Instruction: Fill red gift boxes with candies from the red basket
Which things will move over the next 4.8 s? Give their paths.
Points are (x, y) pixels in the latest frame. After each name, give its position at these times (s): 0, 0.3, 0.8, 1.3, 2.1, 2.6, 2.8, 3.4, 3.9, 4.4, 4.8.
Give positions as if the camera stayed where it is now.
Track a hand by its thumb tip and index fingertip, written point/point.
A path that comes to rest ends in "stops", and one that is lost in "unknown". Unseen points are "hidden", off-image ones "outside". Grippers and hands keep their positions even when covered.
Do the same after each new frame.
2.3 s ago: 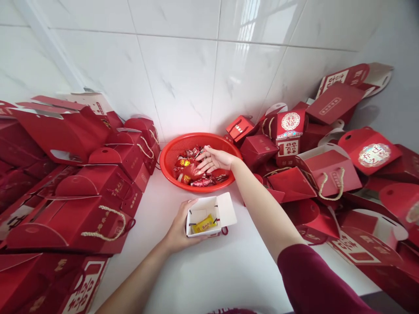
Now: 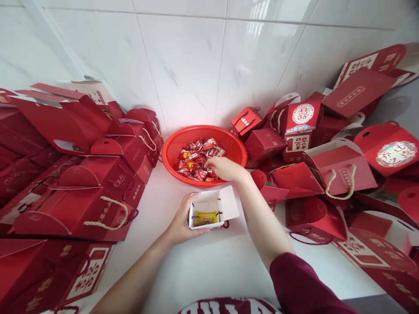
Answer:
small red gift box with gold characters: (209, 210) (208, 209) (210, 212) (213, 216) (213, 219) (223, 221) (221, 220) (216, 215) (216, 217) (215, 221) (205, 217)
dark red wrapped candy: hidden (201, 176) (203, 223) (207, 227) hidden hidden hidden hidden hidden hidden hidden
orange-red wrapped candy: hidden hidden hidden (208, 162) (207, 213) (218, 212) hidden hidden hidden hidden hidden
left hand: (208, 231)/(201, 194) (207, 228)/(199, 193) (208, 230)/(201, 197) (211, 234)/(205, 199) (196, 232)/(192, 192) (211, 244)/(212, 213) (211, 242)/(216, 214) (205, 238)/(211, 218) (200, 228)/(208, 206) (206, 226)/(215, 209) (206, 232)/(204, 204)
right hand: (216, 169)/(203, 170) (206, 182)/(194, 179) (208, 163)/(209, 165) (207, 166)/(199, 161) (252, 200)/(248, 196) (245, 252)/(241, 195) (233, 265)/(230, 197) (225, 235)/(218, 210) (223, 224)/(221, 196) (221, 228)/(214, 212) (222, 228)/(215, 209)

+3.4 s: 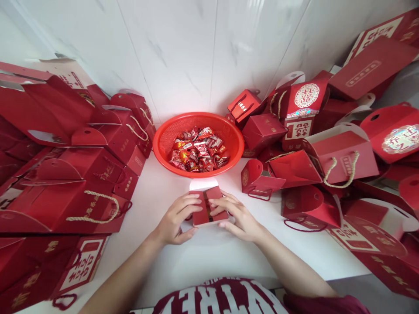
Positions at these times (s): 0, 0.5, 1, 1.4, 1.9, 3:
small red gift box with gold characters: (208, 207) (208, 209) (207, 213) (197, 209) (92, 50) (119, 84)
left hand: (197, 229)/(203, 210) (192, 220)/(199, 198) (198, 218)/(206, 202) (199, 223)/(196, 196) (103, 62)/(50, 9) (124, 75)/(116, 69)
right hand: (217, 227)/(210, 202) (215, 216)/(214, 187) (214, 219)/(206, 204) (215, 220)/(208, 200) (219, 213)/(213, 199) (215, 218)/(206, 208)

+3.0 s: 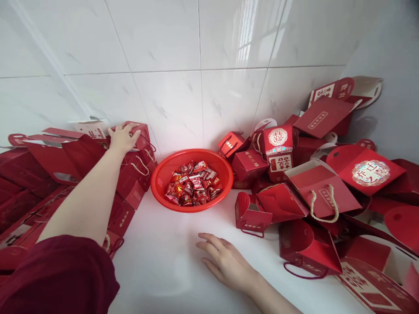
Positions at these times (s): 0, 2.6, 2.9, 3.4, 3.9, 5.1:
small red gift box with cord handles: (252, 215) (252, 215) (252, 217) (249, 294) (212, 259) (203, 255)
right hand: (207, 260)/(197, 247) outside (258, 224)/(253, 210) (232, 242)/(229, 242) (225, 225)/(220, 227) (219, 243)/(205, 228)

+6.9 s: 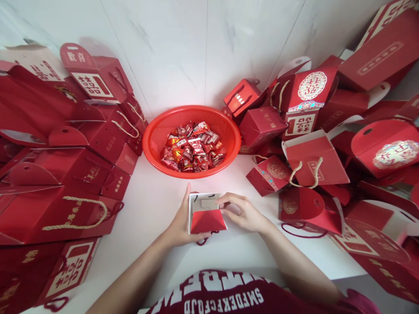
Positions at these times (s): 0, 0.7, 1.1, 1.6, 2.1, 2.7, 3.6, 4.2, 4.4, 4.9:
small red gift box with cord handles: (207, 215) (209, 213) (209, 219) (209, 219) (207, 212) (206, 207) (206, 203) (202, 204) stops
left hand: (209, 236)/(187, 185) (210, 236)/(188, 185) (210, 237)/(188, 185) (203, 258)/(195, 190) (206, 233)/(193, 188) (209, 232)/(195, 186) (205, 226)/(198, 187) (201, 230)/(191, 184) stops
right hand: (224, 210)/(216, 204) (224, 212)/(212, 207) (219, 252)/(209, 216) (215, 246)/(215, 187) (213, 237)/(222, 180) (210, 233)/(214, 184) (238, 170)/(223, 164) (204, 175)/(194, 151) (210, 170)/(199, 156) (201, 158)/(201, 153)

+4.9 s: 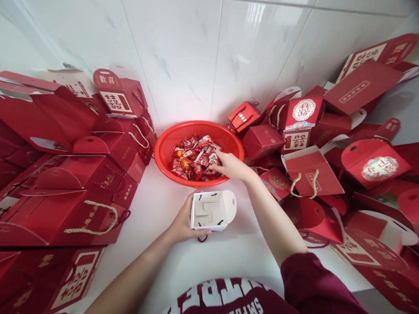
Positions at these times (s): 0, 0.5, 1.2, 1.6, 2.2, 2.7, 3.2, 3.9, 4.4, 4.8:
square red candy with round emblem: (214, 160) (236, 177) (208, 217) (208, 214) stops
right hand: (210, 167)/(210, 163) (226, 183)/(226, 189) (221, 203)/(217, 205) (217, 163)/(211, 169) (208, 184)/(193, 174) (208, 164)/(205, 159) (214, 151)/(211, 152) (207, 179)/(199, 176) (209, 171)/(200, 170) (208, 167)/(210, 175)

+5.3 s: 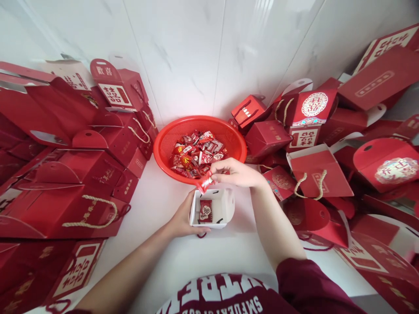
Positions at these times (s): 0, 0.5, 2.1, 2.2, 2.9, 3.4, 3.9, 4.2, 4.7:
small red and white wrapped candy: (206, 182) (211, 192) (218, 223) stops
left hand: (210, 234)/(204, 190) (210, 232)/(205, 191) (214, 241)/(202, 186) (212, 241)/(201, 185) (201, 156)/(190, 154) (206, 138)/(205, 143) (195, 146)/(188, 148) (201, 154)/(195, 150) (204, 149)/(203, 148)
right hand: (211, 178)/(216, 182) (218, 189)/(221, 193) (217, 240)/(231, 184) (218, 238)/(231, 184) (218, 240)/(229, 184) (219, 241)/(226, 183) stops

